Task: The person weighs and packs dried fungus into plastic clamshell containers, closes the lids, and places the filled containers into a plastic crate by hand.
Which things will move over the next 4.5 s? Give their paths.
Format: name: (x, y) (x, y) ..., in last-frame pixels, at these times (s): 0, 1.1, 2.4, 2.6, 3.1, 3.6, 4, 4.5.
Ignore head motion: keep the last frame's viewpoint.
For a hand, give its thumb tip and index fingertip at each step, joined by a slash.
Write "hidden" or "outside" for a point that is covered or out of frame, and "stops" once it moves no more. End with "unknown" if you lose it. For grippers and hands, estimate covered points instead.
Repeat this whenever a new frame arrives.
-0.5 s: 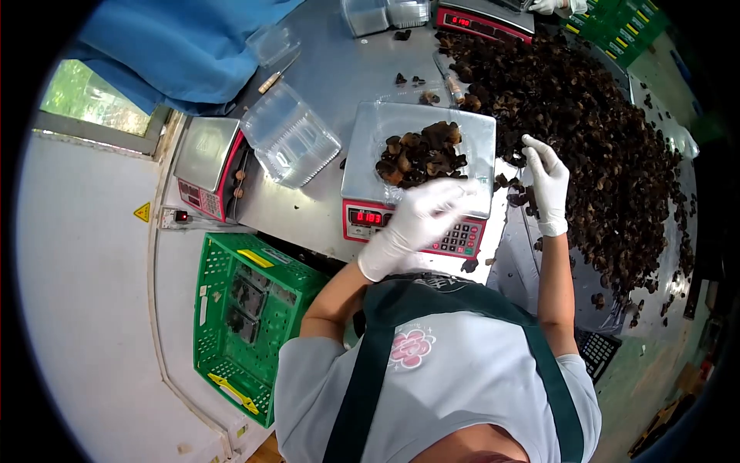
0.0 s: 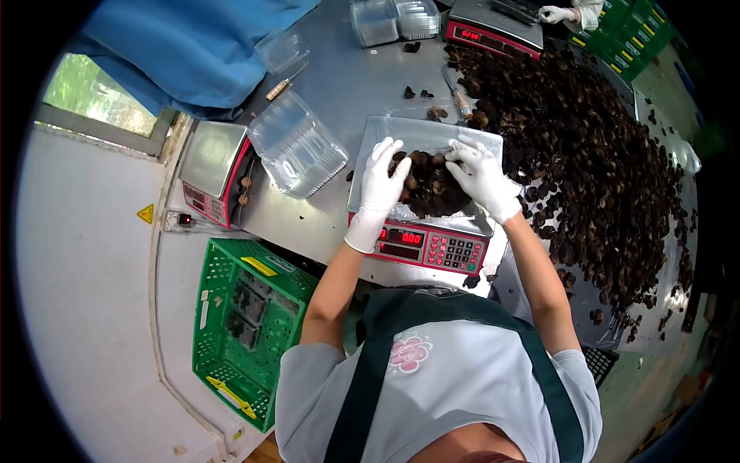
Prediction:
clear plastic clamshell container of dried fungus: (430, 183) (427, 181) (429, 181) (434, 180) (435, 186) (434, 190) (428, 251) (399, 284)
left hand: (406, 161)/(398, 144) (373, 131)/(373, 123) (376, 124)/(380, 121) (362, 114)/(376, 112) (396, 208)/(389, 186) (395, 215)/(395, 207) (386, 220)/(382, 205) (367, 239)/(350, 235)
right hand: (449, 167)/(451, 158) (470, 206)/(472, 196) (495, 152)/(488, 135) (509, 148)/(501, 135) (489, 208)/(493, 189) (481, 215)/(481, 214) (491, 223)/(492, 224) (475, 242)/(471, 246)

